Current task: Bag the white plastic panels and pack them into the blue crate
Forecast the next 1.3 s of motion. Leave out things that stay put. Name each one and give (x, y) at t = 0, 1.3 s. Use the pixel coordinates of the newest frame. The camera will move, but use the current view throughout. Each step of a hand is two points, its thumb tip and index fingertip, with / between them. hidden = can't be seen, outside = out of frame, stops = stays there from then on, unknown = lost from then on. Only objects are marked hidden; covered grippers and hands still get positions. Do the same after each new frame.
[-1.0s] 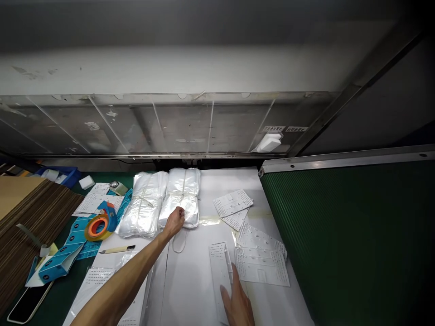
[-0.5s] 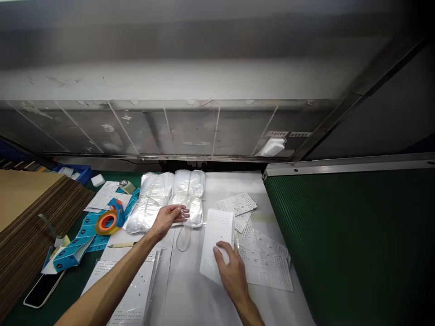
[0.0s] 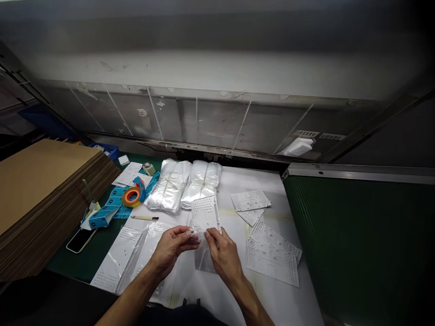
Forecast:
stack of white plastic panels: (205, 223) (186, 314)
left hand: (190, 231)/(192, 231) (181, 264)/(188, 249)
right hand: (209, 233)/(205, 236) (227, 284)/(228, 270)

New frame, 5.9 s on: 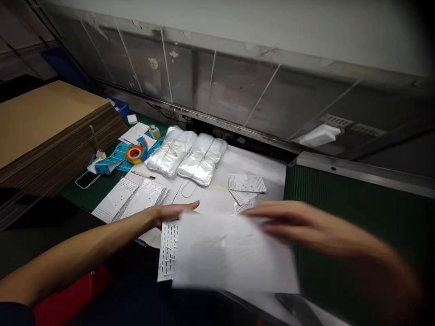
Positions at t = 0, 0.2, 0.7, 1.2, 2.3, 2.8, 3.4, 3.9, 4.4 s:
stack of white plastic panels: (224, 254) (172, 273) (161, 230) (174, 217) (209, 215) (224, 222) (227, 237) (180, 185) (200, 197)
clear plastic bag: hidden hidden hidden hidden (201, 166) (197, 168) (189, 172) (169, 213) (170, 201)
left hand: (198, 203)/(207, 226) (176, 226)/(193, 234) (154, 219)/(165, 211) (171, 209)/(175, 197) (205, 178)/(203, 177) unknown
right hand: (260, 209)/(255, 200) (198, 233)/(185, 224) (170, 230)/(190, 221) (181, 227)/(188, 220) (207, 231)/(213, 216) (211, 238)/(223, 223) (226, 245)/(223, 238) (176, 206)/(176, 204) (207, 199)/(206, 199)

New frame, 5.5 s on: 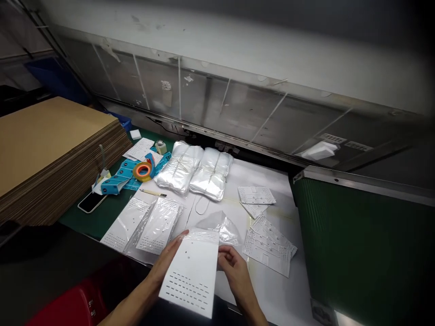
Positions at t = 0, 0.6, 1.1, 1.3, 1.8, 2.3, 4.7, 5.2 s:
stack of white plastic panels: (192, 272) (201, 271) (210, 268) (216, 263) (242, 291) (178, 237) hidden hidden
clear plastic bag: (217, 232) (200, 233) (212, 241) (216, 261) (242, 291) (178, 237) hidden hidden
stack of white plastic panels: hidden hidden hidden hidden hidden hidden outside (393, 272)
left hand: (182, 236)/(188, 231) (182, 240)/(189, 235) (188, 243)/(196, 242) (191, 239)/(198, 232) (231, 283)/(243, 307) (161, 245)/(174, 246) unknown
right hand: (218, 251)/(216, 251) (217, 249)/(217, 255) (235, 266)/(237, 283) (243, 278)/(246, 295) (251, 266)/(225, 293) (193, 225)/(196, 214) outside unknown

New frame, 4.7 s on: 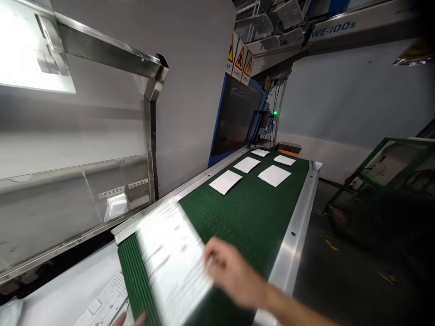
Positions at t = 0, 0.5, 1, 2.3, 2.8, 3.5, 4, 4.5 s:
stack of white plastic panels: (174, 261) outside outside outside outside outside outside hidden

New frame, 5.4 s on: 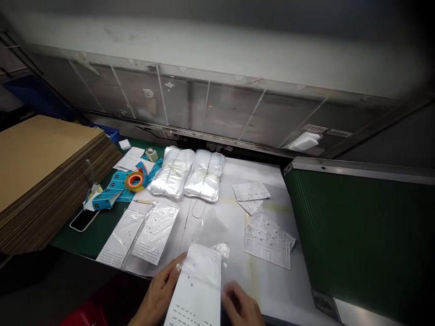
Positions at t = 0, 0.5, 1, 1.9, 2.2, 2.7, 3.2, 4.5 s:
stack of white plastic panels: (197, 290) (212, 270) (199, 246) (185, 236) stops
clear plastic bag: (207, 249) (210, 270) (197, 246) (185, 236) stops
stack of white plastic panels: (268, 242) (268, 242) (268, 242) (268, 242) (265, 242) (264, 265) (246, 285) (204, 266)
left hand: (182, 265)/(189, 253) outside (171, 256)/(183, 254) (180, 245)/(184, 233) (246, 236)/(248, 233) (281, 248)/(279, 238) (262, 242)/(260, 249) (202, 240)/(205, 236)
right hand: (220, 287)/(224, 300) (217, 260)/(197, 274) (197, 233)/(216, 216) (213, 236)/(216, 229) (258, 244)/(264, 230) (286, 304)/(277, 293) (275, 316)/(265, 299) (216, 254)/(220, 248)

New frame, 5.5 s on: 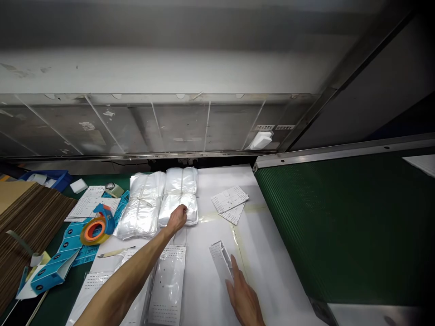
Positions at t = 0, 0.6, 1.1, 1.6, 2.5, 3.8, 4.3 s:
stack of white plastic panels: (222, 263) (191, 244) (181, 266) outside outside outside (168, 303)
clear plastic bag: (180, 208) (187, 276) (182, 302) (198, 271) (191, 298) outside (179, 289)
left hand: (190, 211)/(188, 210) (183, 248)/(185, 241) (159, 287)/(167, 273) (177, 265)/(185, 262) (172, 306)/(176, 282) outside outside
right hand: (232, 280)/(233, 257) (192, 258)/(191, 253) (191, 267)/(188, 268) outside outside/(221, 313) unknown

